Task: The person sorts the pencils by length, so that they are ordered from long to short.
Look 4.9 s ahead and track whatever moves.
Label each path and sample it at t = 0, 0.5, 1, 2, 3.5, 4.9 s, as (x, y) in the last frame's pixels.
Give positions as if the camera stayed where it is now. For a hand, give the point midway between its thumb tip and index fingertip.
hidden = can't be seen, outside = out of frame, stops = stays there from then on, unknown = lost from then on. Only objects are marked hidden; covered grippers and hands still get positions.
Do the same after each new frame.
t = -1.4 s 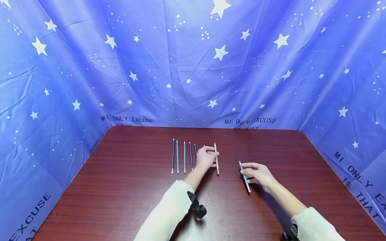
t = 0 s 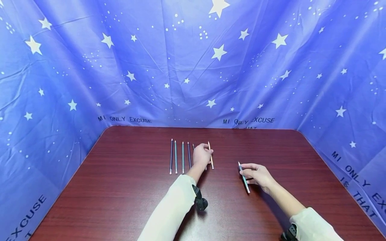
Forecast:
light blue pencil: (244, 178) (245, 178) (242, 173) (230, 162) (220, 156) (217, 157)
right hand: (244, 170) (244, 170) (242, 166) (231, 156) (221, 150) (218, 151)

